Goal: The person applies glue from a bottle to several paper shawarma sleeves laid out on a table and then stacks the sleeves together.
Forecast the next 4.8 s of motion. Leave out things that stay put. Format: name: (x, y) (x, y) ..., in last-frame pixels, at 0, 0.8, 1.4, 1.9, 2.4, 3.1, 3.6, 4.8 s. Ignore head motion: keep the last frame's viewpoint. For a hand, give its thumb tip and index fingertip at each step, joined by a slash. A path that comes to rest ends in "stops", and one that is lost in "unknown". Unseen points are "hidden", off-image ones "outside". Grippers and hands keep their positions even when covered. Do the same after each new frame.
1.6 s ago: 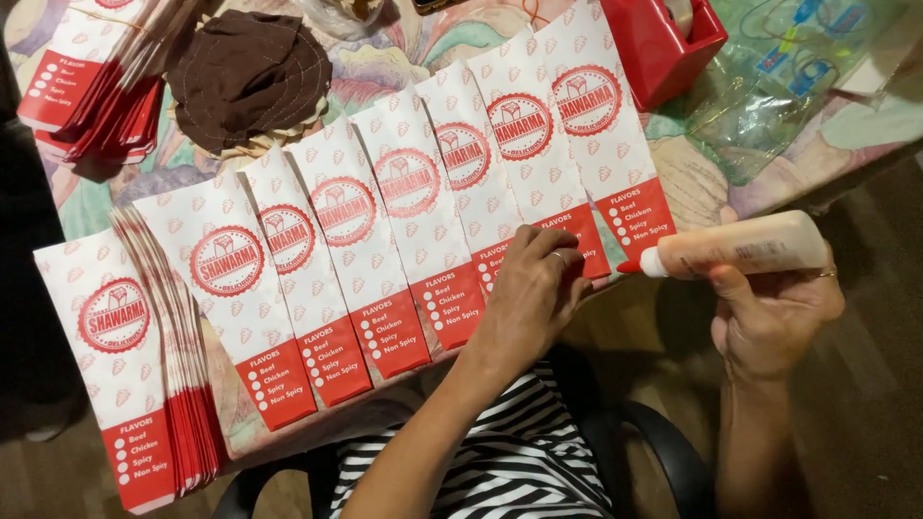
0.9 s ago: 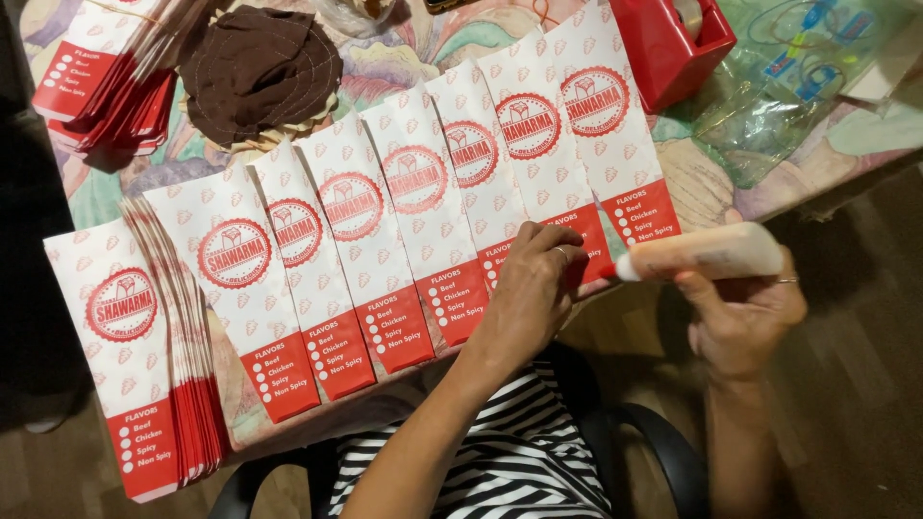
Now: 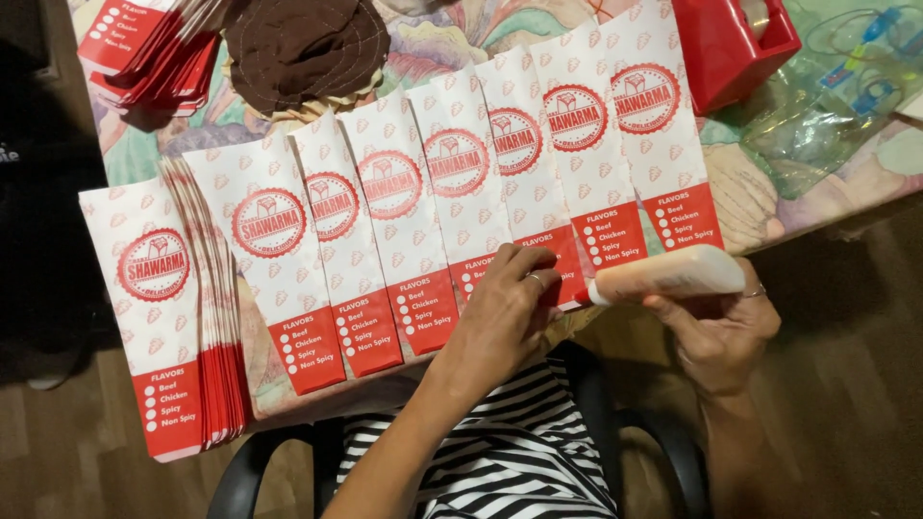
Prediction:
glue bottle with red tip: (666, 277) (639, 288) (634, 288) (638, 287) (660, 281) (635, 289) (638, 290) (613, 301)
left hand: (550, 308)/(555, 288) (566, 311)/(557, 281) (526, 298)/(558, 273) (539, 299)/(560, 273) (495, 296)/(491, 308) (505, 337)/(498, 303) (507, 323)/(496, 304) (446, 323)/(442, 324)
right hand: (651, 296)/(697, 265) (621, 310)/(656, 283) (618, 309)/(655, 280) (624, 306)/(666, 278) (649, 297)/(699, 255) (620, 306)/(666, 282) (622, 311)/(660, 288) (606, 317)/(643, 288)

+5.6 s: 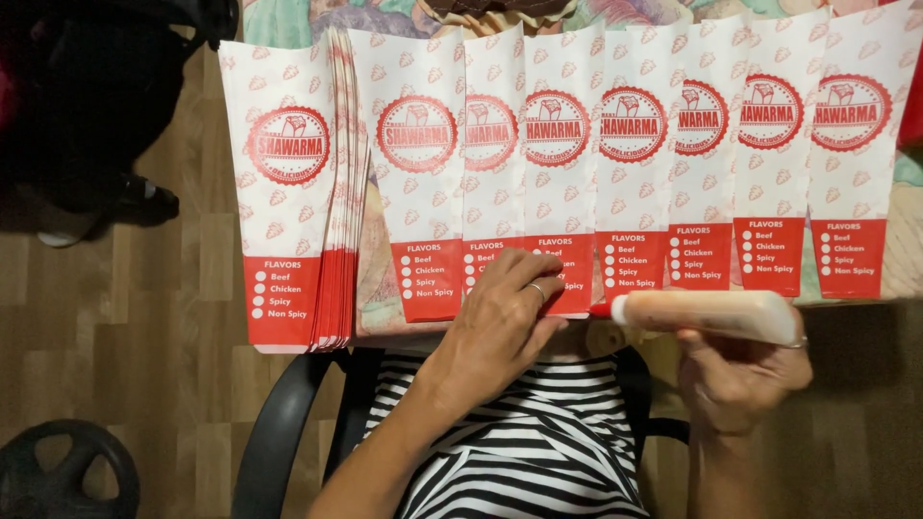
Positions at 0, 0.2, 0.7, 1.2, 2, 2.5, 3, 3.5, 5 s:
glue bottle with red tip: (704, 313) (707, 321) (688, 314) (645, 311) (641, 316) (599, 315) (595, 304) (503, 307) outside
left hand: (567, 321)/(559, 281) (561, 303)/(560, 280) (539, 289)/(562, 278) (487, 307)/(486, 290) (492, 307)/(485, 282) (459, 300)/(483, 280) (424, 301)/(426, 292) (405, 333)/(428, 289) (419, 305)/(434, 277)
right hand: (685, 320)/(700, 322) (695, 332)/(739, 313) (665, 322)/(674, 321) (634, 325)/(666, 310) (634, 337)/(709, 288) (586, 334)/(639, 309) (587, 321)/(616, 300) (494, 325)/(524, 290) outside

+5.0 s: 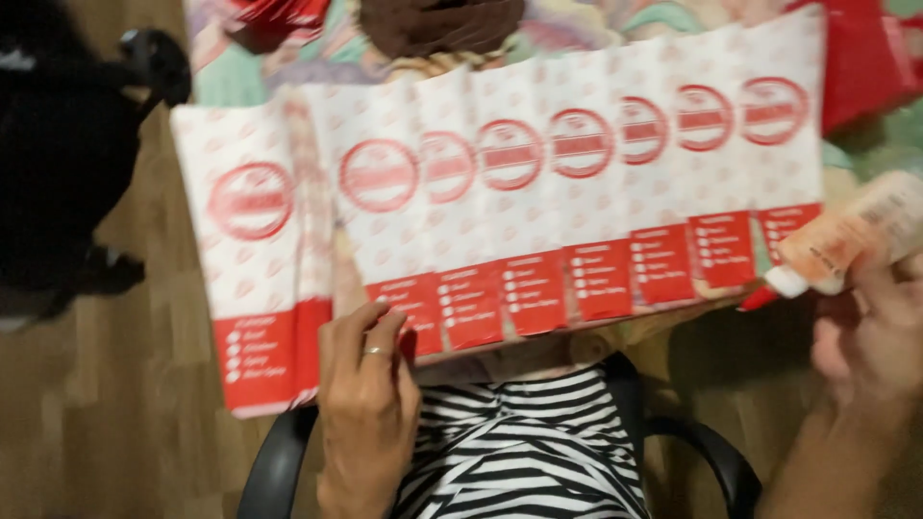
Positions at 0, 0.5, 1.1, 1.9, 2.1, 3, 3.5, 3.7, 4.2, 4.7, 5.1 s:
glue bottle with red tip: (848, 238) (864, 193) (875, 181) stops
red and white shawarma sleeve: (782, 151) (782, 151) (736, 150) (735, 151) (736, 151) (736, 143) (747, 142) stops
red and white shawarma sleeve: (710, 160) (710, 160) (710, 160) (710, 160) (710, 160) (710, 160) (710, 160) (695, 145) (694, 152) stops
left hand: (388, 339)/(398, 311) (711, 304)/(724, 291) (781, 266)/(772, 265) (761, 258)/(762, 247) (755, 255)/(760, 252) (723, 268)/(750, 246) (727, 272)/(754, 247) (700, 282)/(711, 249) (690, 279)/(704, 250) (690, 284)/(681, 277) (708, 276)/(691, 280)
right hand: (860, 240)/(875, 223) (887, 183)/(907, 168) (795, 283)/(796, 262) (793, 255)/(803, 253) (793, 250)/(811, 237) (795, 238)/(806, 223) (797, 242)/(811, 228) (740, 286)/(742, 256) (735, 295)/(738, 269) (741, 287)/(739, 269) (740, 277)/(733, 267)

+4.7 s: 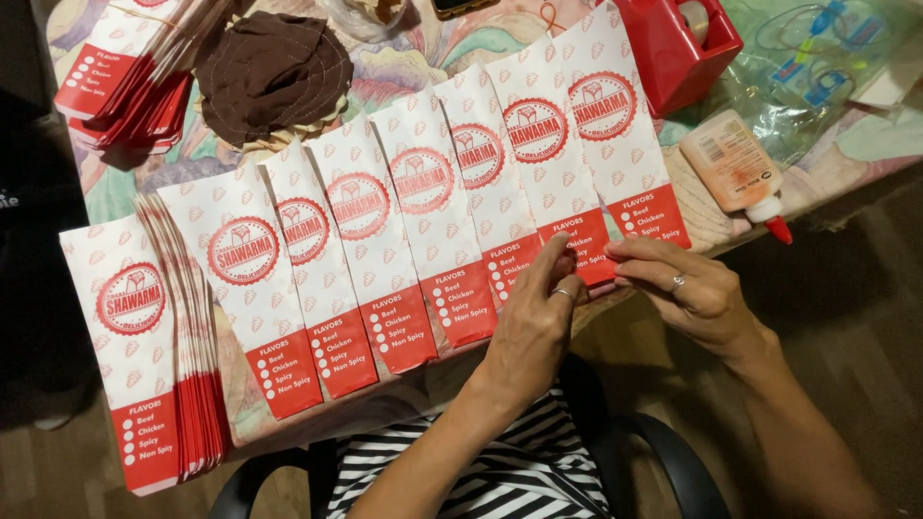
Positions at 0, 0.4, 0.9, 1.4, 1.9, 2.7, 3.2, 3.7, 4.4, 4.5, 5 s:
red and white shawarma sleeve: (551, 169) (554, 171) (553, 172) (551, 170) (553, 167) (554, 166) (558, 162) (554, 164) (557, 157) (571, 157) (571, 157)
left hand: (577, 293)/(568, 287) (583, 284)/(572, 290) (565, 284)/(566, 280) (574, 283)/(569, 277) (572, 283)/(569, 269) (569, 269)/(565, 274) (579, 281)/(569, 254) (570, 264)/(561, 249) (558, 284)/(551, 260) (518, 299)/(516, 271) (517, 304)/(514, 282)
right hand: (627, 287)/(618, 270) (623, 277)/(613, 269) (618, 275)/(618, 266) (624, 287)/(614, 272) (625, 283)/(611, 274) (608, 265)/(614, 260) (607, 253)/(619, 237) (605, 251)/(609, 240) (612, 237)/(611, 229) (575, 273)/(578, 251) (566, 302)/(550, 279)

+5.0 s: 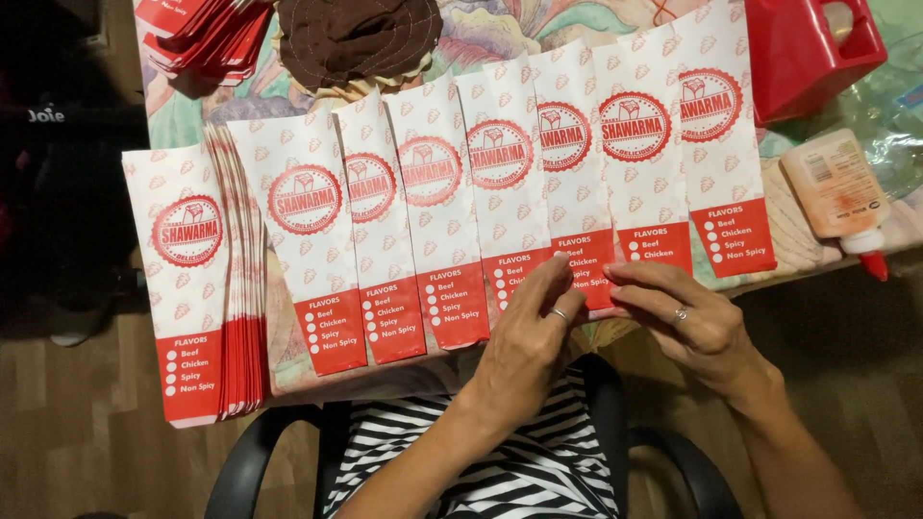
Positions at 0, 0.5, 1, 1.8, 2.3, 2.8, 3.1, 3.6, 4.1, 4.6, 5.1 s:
red and white shawarma sleeve: (571, 179) (571, 179) (571, 186) (584, 185) (590, 187) (595, 184) (603, 182) (611, 178) stops
red and white shawarma sleeve: (508, 198) (508, 198) (508, 198) (508, 198) (508, 198) (508, 198) (508, 198) (536, 193) stops
left hand: (576, 313)/(577, 290) (572, 309)/(577, 292) (570, 318)/(571, 309) (582, 305)/(578, 286) (611, 292)/(577, 279) (580, 307)/(591, 289) (604, 323)/(613, 305) (540, 333)/(537, 310) (533, 334)/(543, 317) (545, 309)/(540, 308) (531, 313)/(532, 300)
right hand: (626, 319)/(615, 292) (631, 313)/(620, 294) (648, 314)/(623, 301) (608, 293)/(622, 277) (640, 287)/(636, 278) (638, 284)/(641, 276) (656, 272)/(649, 263) (586, 330)/(572, 302) (614, 335)/(585, 314) (588, 299)/(603, 304) (592, 302)/(582, 296)

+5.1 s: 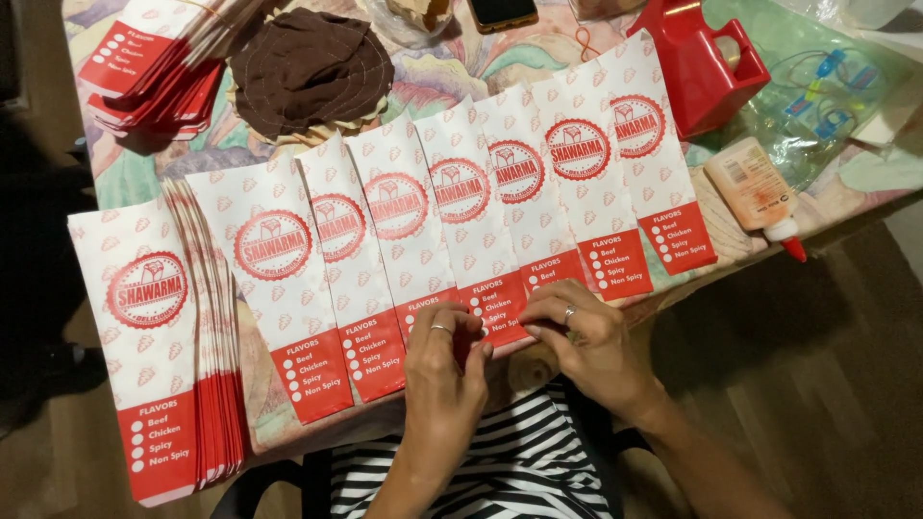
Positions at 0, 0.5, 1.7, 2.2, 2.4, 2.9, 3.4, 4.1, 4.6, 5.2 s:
red and white shawarma sleeve: (473, 229) (476, 229) (488, 218) stops
red and white shawarma sleeve: (411, 248) (411, 248) (416, 244) (418, 245) (415, 247) (394, 252) (397, 251) (420, 236) (426, 237) (438, 239)
left hand: (476, 341)/(475, 328) (482, 336)/(481, 326) (442, 375)/(435, 355) (445, 374)/(436, 356) (444, 373)/(434, 354) (421, 374)/(431, 359) (436, 370)/(432, 355) (439, 343)/(431, 338) (468, 328)/(434, 332) (452, 340)/(448, 329)
right hand: (532, 323)/(521, 319) (533, 321)/(524, 314) (498, 360)/(477, 345) (490, 358)/(480, 342) (488, 360)/(478, 337) (479, 366)/(473, 347) (480, 353)/(476, 344) (466, 332)/(464, 313) (482, 322)/(472, 311) (497, 325)/(485, 315)

